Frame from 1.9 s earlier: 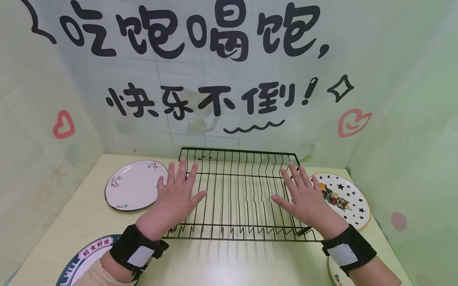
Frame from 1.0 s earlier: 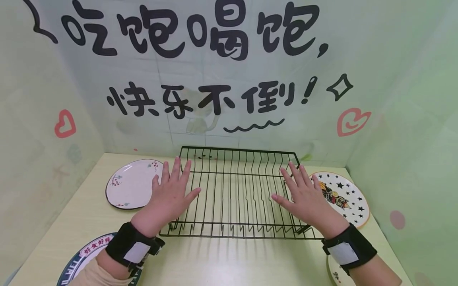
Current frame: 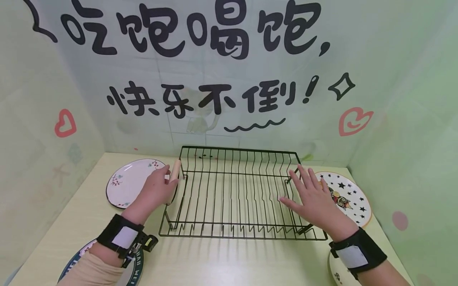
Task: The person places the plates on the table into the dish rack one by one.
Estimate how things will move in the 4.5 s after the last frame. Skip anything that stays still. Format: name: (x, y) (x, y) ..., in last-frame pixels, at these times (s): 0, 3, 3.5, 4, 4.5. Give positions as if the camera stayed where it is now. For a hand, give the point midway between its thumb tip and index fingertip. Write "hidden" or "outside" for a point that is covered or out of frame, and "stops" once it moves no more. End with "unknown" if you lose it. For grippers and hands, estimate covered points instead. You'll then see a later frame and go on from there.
small cream plate with printed motifs: (343, 273) (366, 249) (365, 211) (347, 178) hidden

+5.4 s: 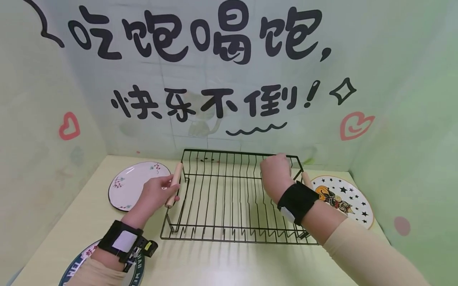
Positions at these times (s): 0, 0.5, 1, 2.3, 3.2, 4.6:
right hand: (269, 172) (271, 176) (274, 177) (281, 177) (290, 168) (304, 193)

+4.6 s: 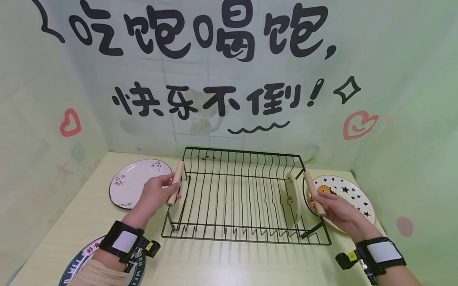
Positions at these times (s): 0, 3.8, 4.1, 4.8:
white plate with blue lettered rim: (92, 263) hidden (119, 259) (125, 265)

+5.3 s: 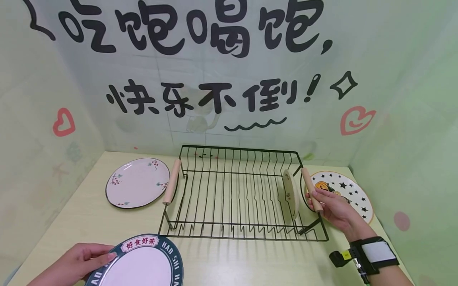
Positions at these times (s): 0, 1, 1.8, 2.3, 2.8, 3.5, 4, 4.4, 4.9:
white plate with blue lettered rim: (136, 272) (158, 271) (196, 213) (201, 201) (203, 197) (206, 194) (212, 196) (217, 196) (218, 197)
left hand: (121, 249) (146, 243) (167, 194) (170, 188) (172, 185) (175, 182) (181, 184) (185, 186) (186, 186)
right hand: (304, 189) (304, 189) (304, 189) (304, 189) (303, 190) (288, 175) (251, 188) (244, 190) (247, 188)

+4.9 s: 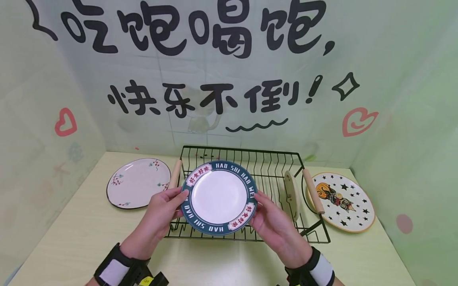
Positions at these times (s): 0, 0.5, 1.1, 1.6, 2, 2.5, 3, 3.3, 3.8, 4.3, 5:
white plate with blue lettered rim: (219, 198) (221, 200) (229, 201) (244, 199) (247, 202) (254, 196) (272, 175) (279, 169) (288, 163) (286, 168) (284, 180)
left hand: (187, 187) (190, 189) (184, 182) (171, 178) (171, 180) (173, 183) stops
right hand: (248, 189) (249, 191) (255, 194) (269, 194) (272, 195) (277, 188) (288, 162) (292, 154) (295, 148) (288, 148) (274, 153)

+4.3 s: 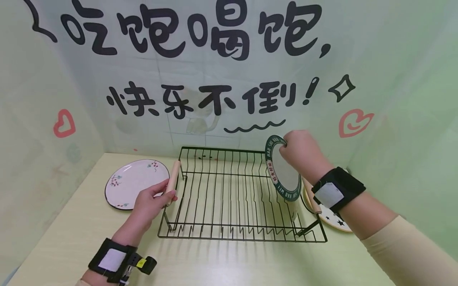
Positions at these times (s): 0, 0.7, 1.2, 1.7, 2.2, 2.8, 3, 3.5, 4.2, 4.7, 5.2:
white plate with blue lettered rim: (283, 168) (281, 180) (282, 187) (280, 192) (276, 193) (273, 199) (274, 199) (275, 211) (275, 210) (273, 195) (273, 195)
right hand: (285, 149) (272, 153) (269, 155) (268, 160) (266, 162) (264, 168) (265, 168) (261, 169) (261, 171) (260, 166) (290, 164)

